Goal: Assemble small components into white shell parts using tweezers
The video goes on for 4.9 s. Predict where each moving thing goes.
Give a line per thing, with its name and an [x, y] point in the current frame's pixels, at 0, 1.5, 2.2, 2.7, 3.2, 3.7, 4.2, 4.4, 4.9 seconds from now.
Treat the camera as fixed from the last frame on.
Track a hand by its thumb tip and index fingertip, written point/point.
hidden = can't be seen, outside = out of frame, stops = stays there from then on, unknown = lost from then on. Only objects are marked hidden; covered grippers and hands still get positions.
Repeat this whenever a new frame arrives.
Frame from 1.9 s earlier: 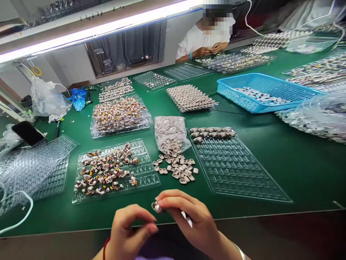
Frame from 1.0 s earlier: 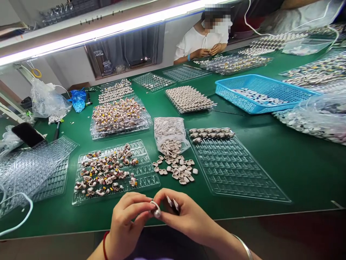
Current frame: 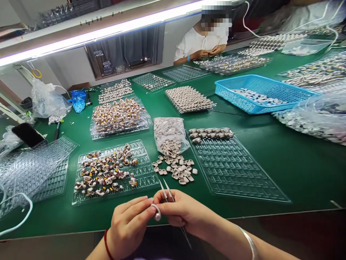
metal tweezers with white tips: [174, 209] [168, 202] [165, 204] [166, 210] [168, 209] [164, 196] [150, 203] stops
white earbud shell with wired components: [157, 212] [157, 215] [151, 213] [150, 215] [151, 219] [145, 208] stops
left hand: [147, 216]/[159, 211] [150, 219]/[159, 214] [151, 218]/[151, 216] [150, 218]/[152, 219] [163, 237]/[153, 215] [143, 207]/[148, 205] [141, 205]/[147, 204] stops
right hand: [153, 210]/[158, 207] [152, 220]/[159, 219] [148, 214]/[155, 217] [156, 217]/[155, 224] [159, 220]/[156, 218] [160, 204]/[148, 192] [168, 205]/[153, 201] [165, 208]/[151, 201] [160, 215]/[152, 208]

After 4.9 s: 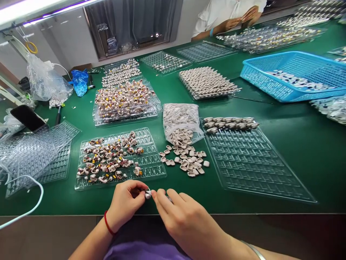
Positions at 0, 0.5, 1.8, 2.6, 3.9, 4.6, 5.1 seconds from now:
metal tweezers with white tips: [153, 193] hidden [177, 235] [185, 242] [191, 245] [189, 233] [165, 201]
white earbud shell with wired components: [148, 194] [148, 194] [159, 214] [162, 218] [163, 223] [160, 217] [143, 198]
left hand: [144, 193]/[150, 191] [144, 193]/[150, 192] [159, 208]/[150, 202] [160, 214]/[155, 210] [166, 222]/[161, 209] [164, 220]/[161, 220] [149, 203]/[143, 200]
right hand: [163, 205]/[155, 197] [162, 197]/[157, 199] [166, 210]/[160, 219] [170, 215]/[163, 224] [170, 220]/[161, 225] [164, 217]/[163, 216] [174, 205]/[160, 196]

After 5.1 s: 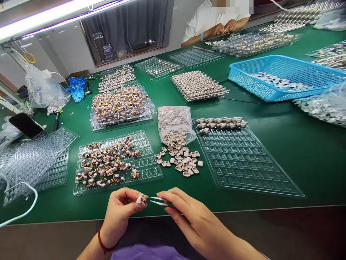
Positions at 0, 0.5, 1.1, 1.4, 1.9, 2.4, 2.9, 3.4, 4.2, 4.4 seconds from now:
metal tweezers with white tips: [161, 202] [155, 204] [154, 205] [155, 205] [155, 204] [154, 204] [176, 168] [172, 170] [176, 203] [174, 203]
white earbud shell with wired components: [141, 200] [141, 201] [142, 203] [142, 201] [143, 202] [144, 203] [144, 201] [143, 200] [149, 207] [150, 207]
small white shell cover: [164, 164] [164, 164] [164, 164] [164, 164] [164, 164] [164, 164] [165, 164] [160, 163] [154, 205] [154, 206]
left hand: [146, 205]/[140, 202] [146, 205]/[139, 205] [148, 208]/[142, 207] [147, 205]/[142, 202] [147, 205]/[142, 201] [148, 205]/[141, 201] [147, 202]/[140, 197] [146, 201]/[140, 197] [153, 209]/[147, 204] [153, 211]/[149, 204]
right hand: [170, 206]/[157, 198] [164, 212]/[151, 200] [168, 210]/[150, 203] [168, 209]/[152, 201] [168, 210]/[151, 201] [171, 211]/[152, 200] [172, 168]/[166, 165] [165, 169]/[160, 171] [154, 207]/[154, 207] [154, 207]/[154, 207]

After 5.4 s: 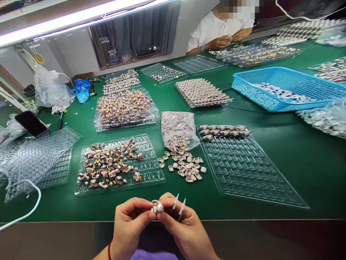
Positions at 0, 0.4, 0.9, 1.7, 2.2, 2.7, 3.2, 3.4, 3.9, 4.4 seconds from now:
metal tweezers with white tips: [178, 208] [183, 215] [186, 214] [180, 221] [200, 179] [195, 173] [191, 167] [155, 192] [158, 187] [177, 196]
white earbud shell with wired components: [157, 207] [159, 214] [162, 208] [167, 219] [191, 175] [200, 154] [209, 136] stops
white earbud shell with wired components: [138, 177] [138, 177] [138, 177] [138, 177] [138, 177] [138, 177] [138, 177] [145, 185] [147, 185] [155, 198]
left hand: [157, 215]/[152, 208] [158, 220]/[152, 216] [159, 215]/[157, 210] [153, 219]/[156, 203] [152, 196]/[149, 180] [129, 182]/[127, 174] [138, 179]/[137, 182] [141, 185]/[142, 188] [140, 190]/[142, 185] [153, 203]/[154, 194]
right hand: [158, 213]/[156, 213] [158, 220]/[160, 225] [156, 216]/[161, 216] [161, 211]/[149, 203] [191, 172]/[182, 172] unknown

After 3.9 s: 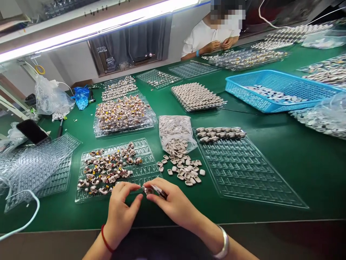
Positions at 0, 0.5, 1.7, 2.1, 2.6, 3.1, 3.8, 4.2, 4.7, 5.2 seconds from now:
metal tweezers with white tips: [158, 192] [177, 201] [187, 208] [190, 220] [194, 228] [197, 239] [185, 209] [188, 209] [179, 211] [175, 207]
white earbud shell with wired components: [147, 191] [155, 203] [157, 211] [157, 213] [157, 215] [158, 221] [158, 208] [158, 207] [153, 204] [157, 205]
left hand: [140, 195]/[142, 190] [153, 209]/[154, 199] [157, 215]/[153, 212] [157, 217]/[159, 215] [156, 219]/[161, 214] [155, 222]/[162, 221] [160, 215]/[156, 209] [156, 214]/[153, 201] [156, 211]/[151, 203] [150, 206]/[158, 205]
right hand: [149, 195]/[142, 189] [159, 207]/[150, 203] [159, 214]/[159, 210] [160, 217]/[162, 216] [163, 219]/[158, 217] [164, 224]/[160, 228] [164, 205]/[160, 208] [163, 203]/[158, 205] [155, 210]/[156, 210] [161, 208]/[157, 212]

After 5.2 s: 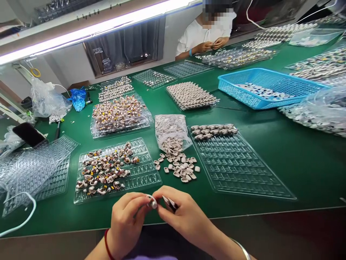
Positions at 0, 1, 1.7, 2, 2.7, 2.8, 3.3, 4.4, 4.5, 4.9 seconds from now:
metal tweezers with white tips: [170, 204] [172, 205] [173, 204] [169, 201] [163, 201] [163, 202] [162, 205] [161, 199] [163, 207] [160, 208]
white earbud shell with wired components: [152, 203] [153, 206] [150, 206] [150, 206] [147, 206] [147, 207] [145, 209] [147, 210] [147, 212] [147, 213]
left hand: [146, 205]/[154, 202] [145, 206]/[156, 204] [148, 209]/[151, 204] [148, 210]/[149, 206] [145, 210]/[147, 209] [146, 211]/[148, 210] [147, 214]/[146, 214] [144, 213]/[149, 211] stops
right hand: [158, 205]/[153, 210] [150, 209]/[155, 208] [147, 211]/[154, 208] [146, 208]/[153, 208] [150, 205]/[154, 212] [151, 207]/[154, 214] [151, 211]/[154, 219] [149, 212]/[148, 209] [152, 215]/[146, 212] [152, 214]/[150, 216]

